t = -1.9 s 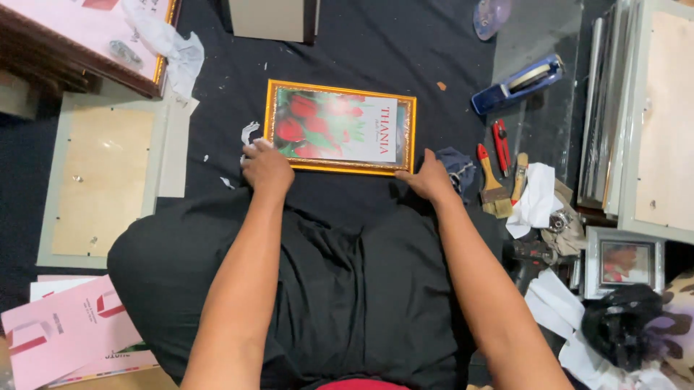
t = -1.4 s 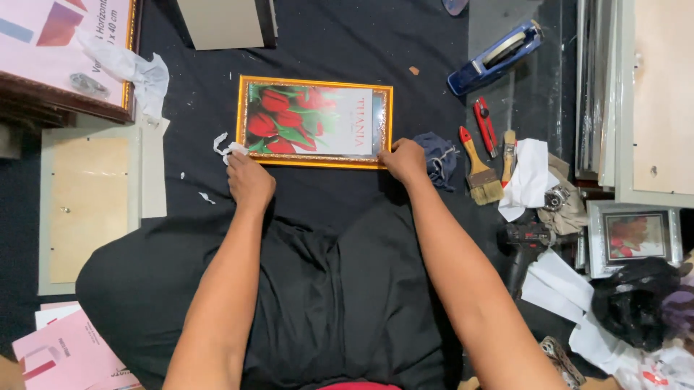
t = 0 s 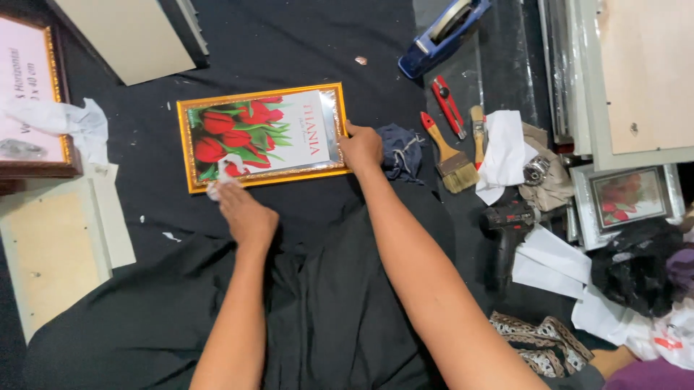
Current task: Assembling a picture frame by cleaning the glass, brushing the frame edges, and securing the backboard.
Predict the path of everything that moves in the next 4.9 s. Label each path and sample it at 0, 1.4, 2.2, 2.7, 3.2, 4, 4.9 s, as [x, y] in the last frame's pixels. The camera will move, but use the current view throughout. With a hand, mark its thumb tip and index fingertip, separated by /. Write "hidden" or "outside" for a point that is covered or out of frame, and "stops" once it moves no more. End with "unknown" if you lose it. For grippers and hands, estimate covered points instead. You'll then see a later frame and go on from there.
small crumpled white tissue: [224, 174] [308, 174] [337, 162] [341, 194] [354, 164] [307, 94] [173, 121]
left hand: [257, 207]/[230, 183] [319, 187]/[311, 169] [341, 199]/[345, 172] [304, 199]/[267, 169] [307, 197]/[278, 166] [302, 193]/[276, 162] [298, 196]/[277, 169]
right hand: [342, 136]/[346, 125] [339, 132]/[345, 123] [342, 136]/[345, 124] [339, 179]/[354, 174] [356, 160]/[357, 155] [254, 115]/[284, 88] [158, 187]/[165, 147]

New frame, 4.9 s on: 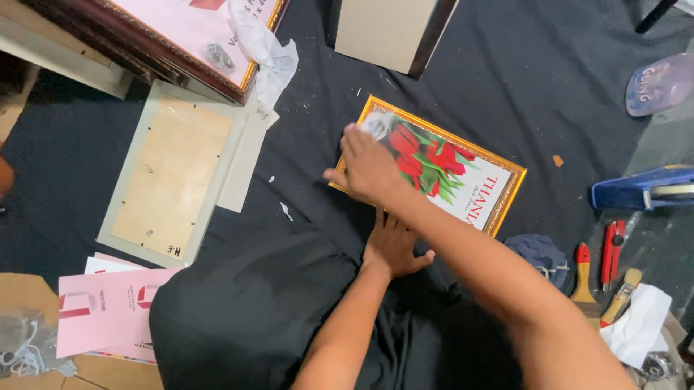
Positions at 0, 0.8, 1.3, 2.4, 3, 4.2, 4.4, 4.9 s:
gold picture frame with tulip print: [429, 170] [434, 176] [439, 189] [423, 181] [422, 182] [415, 187] stops
small crumpled white tissue: [375, 124] [399, 127] [524, 255] [528, 217] [399, 111] [368, 127] [356, 145] [366, 126]
left hand: [433, 255]/[424, 215] [439, 255]/[429, 221] [446, 264]/[442, 225] [378, 203]/[382, 195] [381, 239]/[375, 211] [382, 218]/[387, 201] [382, 216]/[388, 201] [391, 220]/[390, 201]
right hand: [324, 176]/[345, 138] [353, 168]/[371, 131] [461, 269]/[497, 247] [479, 203]/[516, 190] [369, 132]/[381, 108] [368, 148]/[368, 142] [364, 163]/[357, 155] [371, 172]/[356, 155]

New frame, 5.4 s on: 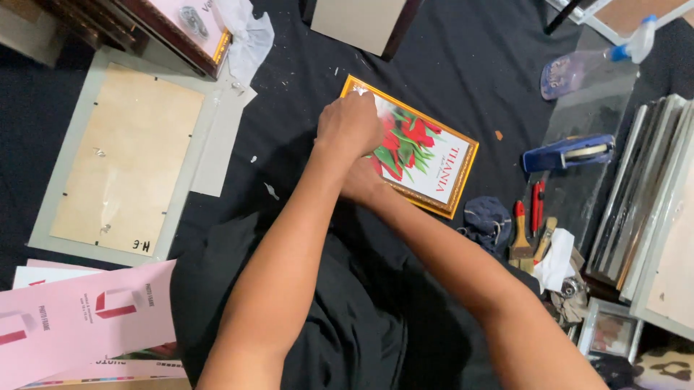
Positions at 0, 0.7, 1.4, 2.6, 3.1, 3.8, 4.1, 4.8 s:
small crumpled white tissue: [378, 141] [417, 200] [468, 198] [449, 214] [501, 189] stops
wide paintbrush with red-tipped handle: [520, 238] [520, 238] [520, 238] [473, 211] [528, 201] [466, 218] [447, 200] [330, 149]
left hand: [378, 120]/[365, 109] [356, 170]/[357, 152] [364, 185]/[360, 156] [379, 211]/[385, 172] [381, 213]/[385, 176] [379, 210]/[383, 176] [380, 212]/[389, 172] [395, 219]/[399, 188]
right hand: [329, 172]/[328, 167] [434, 233]/[422, 213] [453, 212]/[461, 191] [464, 219]/[473, 215] [548, 189]/[541, 190] [469, 215]/[467, 213] [458, 199]/[455, 197] [331, 143]/[329, 138]

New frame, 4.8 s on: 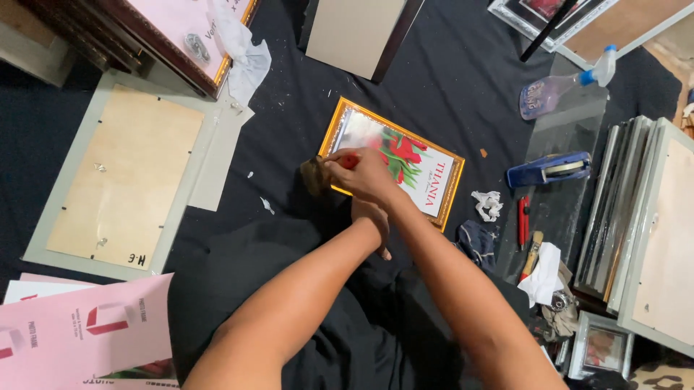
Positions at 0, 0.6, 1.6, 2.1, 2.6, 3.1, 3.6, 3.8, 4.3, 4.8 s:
gold picture frame with tulip print: [391, 164] [393, 160] [417, 178] [415, 176] [422, 171] [446, 177] [443, 194] [440, 204] [447, 200] [414, 187]
wide paintbrush with red-tipped handle: [327, 170] [378, 117] [485, 257] [492, 266] stops
left hand: [390, 237]/[393, 207] [387, 219]/[399, 201] [378, 180]/[360, 139] [356, 169]/[327, 138] [363, 152]/[342, 147] [378, 154]/[356, 139] [360, 148]/[341, 149] [352, 124]/[334, 150] [352, 171]/[358, 132] [347, 160]/[334, 141]
right hand: [328, 165]/[326, 160] [384, 113]/[380, 109] [444, 240]/[475, 223] [442, 204]/[459, 208] [448, 198]/[459, 204] [466, 207]/[479, 214] [493, 217]/[482, 211] [505, 206]/[474, 212] [494, 226]/[497, 210] [461, 211]/[458, 191]

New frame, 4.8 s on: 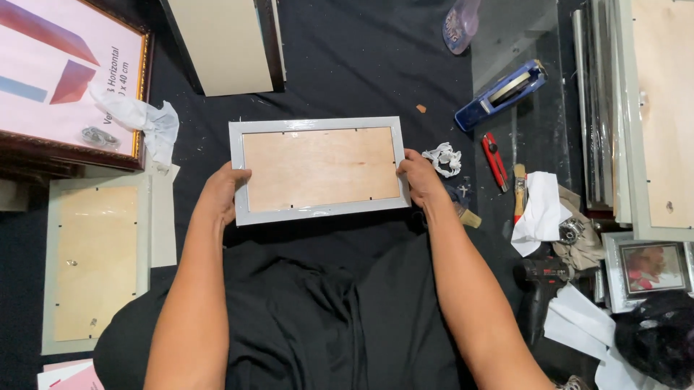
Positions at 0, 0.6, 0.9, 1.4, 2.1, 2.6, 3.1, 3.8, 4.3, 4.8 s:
gold picture frame with tulip print: [319, 169] [319, 166] [313, 166] [307, 171] [299, 165] [307, 159] [307, 164] [309, 167] stops
wide paintbrush with red-tipped handle: [464, 214] [464, 214] [464, 214] [435, 203] [376, 169] [227, 206] [208, 202] [193, 178] [317, 165] [359, 171]
left hand: [251, 171]/[242, 158] [248, 157]/[249, 166] [249, 160]/[238, 168] [307, 202]/[291, 180] [322, 258]/[311, 215] [325, 233]/[322, 216] [324, 226]/[322, 202] [331, 238]/[324, 202] [337, 245]/[321, 204] [334, 242]/[318, 205]
right hand: [400, 169]/[394, 151] [386, 163]/[393, 148] [387, 167]/[391, 152] [408, 189]/[414, 185] [386, 158]/[389, 151] [258, 191]/[263, 188] [251, 180]/[256, 181] [254, 148]/[258, 147] [365, 149]/[364, 145] [402, 154]/[400, 151]

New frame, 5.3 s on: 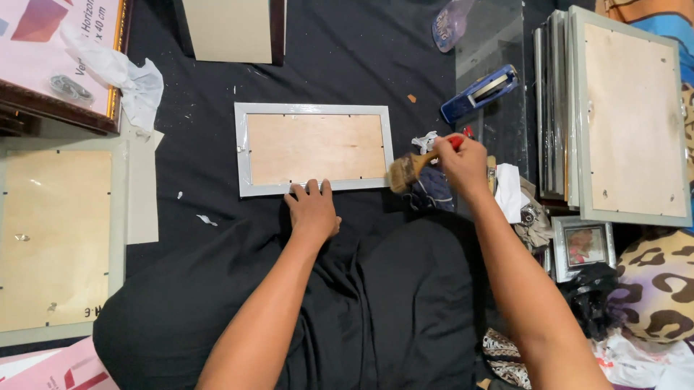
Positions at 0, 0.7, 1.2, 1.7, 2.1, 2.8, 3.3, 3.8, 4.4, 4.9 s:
wide paintbrush with red-tipped handle: [422, 163] [481, 150] stops
left hand: [339, 219]/[322, 182] [342, 223]/[329, 183] [342, 223]/[329, 183] [343, 223]/[333, 180] [345, 223]/[334, 177] [348, 224]/[335, 180] [359, 212]/[343, 170] [378, 142]/[372, 141] stops
right hand: [437, 143]/[435, 150] [415, 173]/[397, 157] [410, 171]/[393, 159] [448, 120]/[445, 117] [476, 95]/[476, 103] [460, 111]/[459, 114] [435, 117]/[431, 123] [421, 129]/[389, 134] [402, 129]/[373, 138] [397, 128]/[374, 138]

